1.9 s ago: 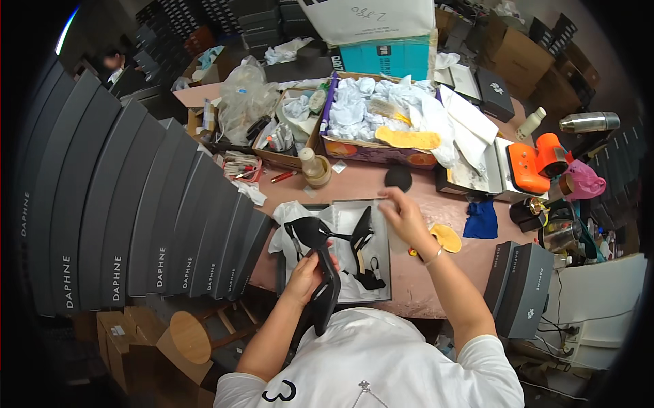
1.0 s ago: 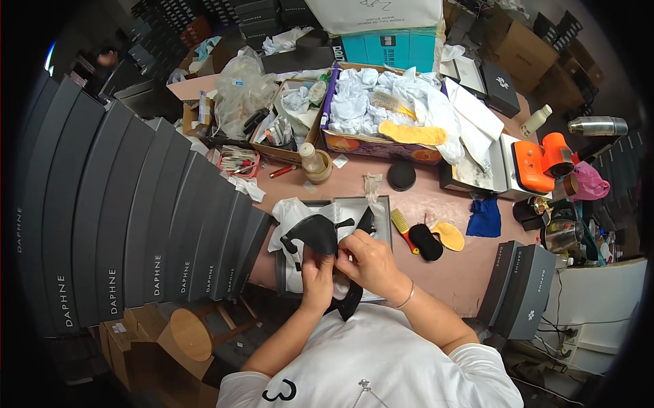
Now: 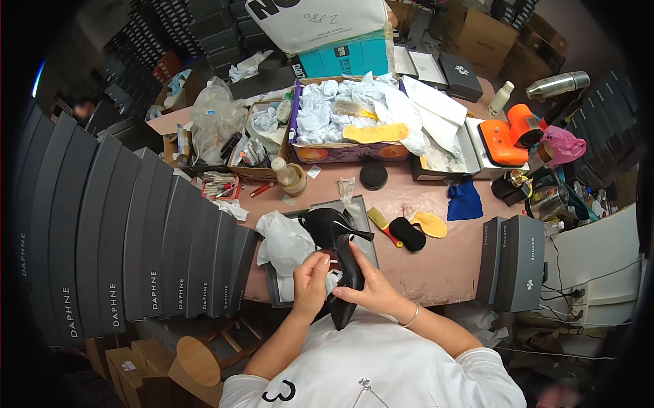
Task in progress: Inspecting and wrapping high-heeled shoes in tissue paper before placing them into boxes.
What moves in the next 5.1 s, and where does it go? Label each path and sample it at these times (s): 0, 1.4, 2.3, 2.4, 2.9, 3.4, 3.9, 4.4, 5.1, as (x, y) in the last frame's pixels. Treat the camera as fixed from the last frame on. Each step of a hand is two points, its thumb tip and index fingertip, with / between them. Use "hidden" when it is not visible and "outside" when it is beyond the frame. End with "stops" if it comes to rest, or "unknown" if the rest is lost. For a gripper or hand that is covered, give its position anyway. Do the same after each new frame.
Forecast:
black high-heeled shoe: (342, 255) (347, 265) (346, 240) (347, 240) (349, 240) (356, 259) (341, 264) stops
left hand: (329, 256)/(338, 254) (337, 267)/(336, 265) (335, 255)/(333, 250) (335, 255)/(334, 250) (341, 258)/(340, 253) (335, 262)/(337, 245) (333, 258)/(338, 251) stops
right hand: (336, 295)/(347, 242) (339, 305)/(353, 250) (346, 274)/(362, 229) (346, 273)/(362, 228) (351, 271)/(363, 232) (355, 278)/(357, 245) (353, 274)/(353, 258) (353, 267)/(349, 254) (358, 259)/(361, 257)

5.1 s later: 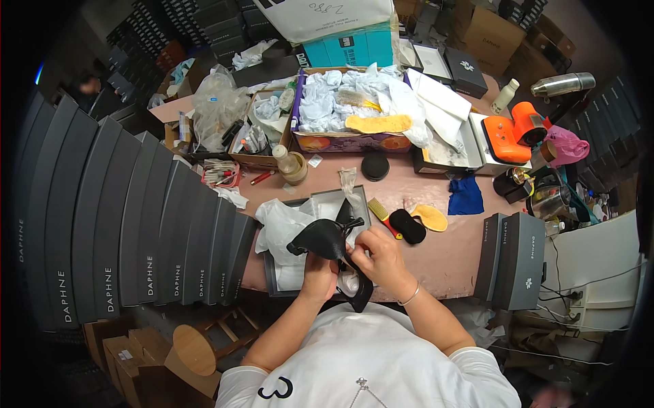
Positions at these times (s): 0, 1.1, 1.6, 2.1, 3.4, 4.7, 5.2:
black high-heeled shoe: (337, 253) (335, 249) (342, 247) (346, 244) (373, 237) (373, 241) (378, 242)
left hand: (330, 244)/(337, 239) (331, 251)/(326, 239) (340, 257)/(334, 238) (323, 240)/(331, 240) (361, 245)/(361, 236) (346, 250)/(352, 253) (338, 259)/(339, 262)
right hand: (357, 248)/(360, 246) (336, 292)/(351, 243) (343, 288)/(352, 241) (354, 286)/(350, 241) unknown

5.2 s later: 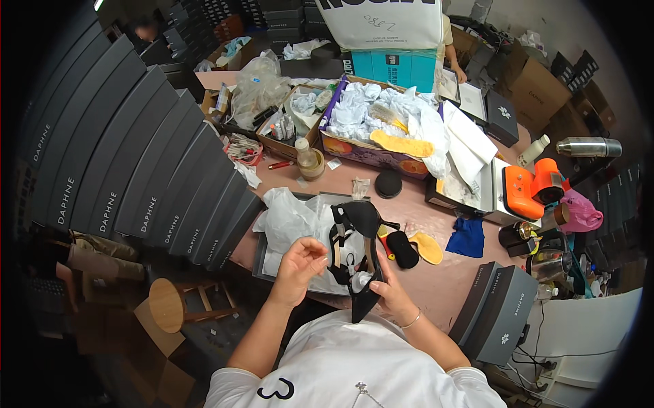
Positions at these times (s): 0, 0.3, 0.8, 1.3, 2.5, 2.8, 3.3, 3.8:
black high-heeled shoe: (366, 252) (346, 250) (301, 242) (285, 247) (307, 265) (314, 256) (320, 244) (310, 247)
small off-white wiping cloth: (360, 189) (360, 189) (360, 189) (360, 189) (360, 189) (361, 189) (361, 187) (333, 175)
left hand: (322, 254)/(322, 257) (356, 271)/(351, 251) (304, 258)/(313, 244) (274, 239)/(296, 247) (301, 221)/(321, 219) (308, 216)/(325, 220) (315, 209)/(332, 212) (304, 212)/(322, 212)
right hand: (371, 285)/(366, 250) (344, 289)/(362, 247) (310, 279)/(328, 248) (300, 272)/(319, 241) (318, 231)/(321, 223) (367, 186)/(367, 184) (366, 191)/(368, 194) (331, 175)/(330, 173)

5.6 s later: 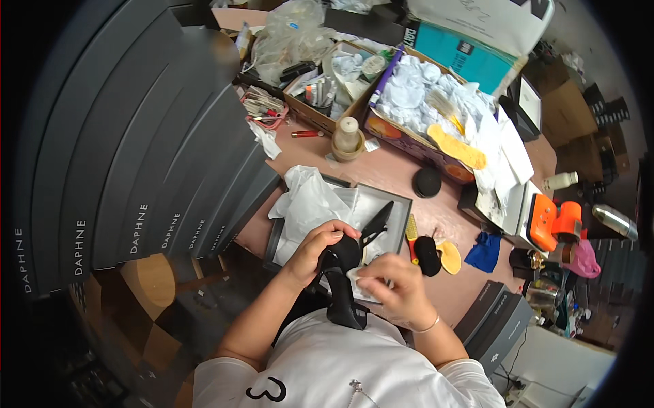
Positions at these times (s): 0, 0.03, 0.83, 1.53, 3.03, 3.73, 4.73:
black high-heeled shoe: (339, 278) (343, 279) (351, 296) stops
small off-white wiping cloth: (356, 275) (351, 279) (356, 290) (345, 300) (352, 287) (345, 277) (354, 289)
left hand: (336, 235)/(354, 236) (340, 236)/(357, 237) (354, 247)/(368, 248) (349, 247)/(363, 247) stops
right hand: (362, 283)/(362, 274) (359, 285)/(360, 275) (356, 295)/(356, 287) (348, 297)/(346, 290) (354, 290)/(352, 282) stops

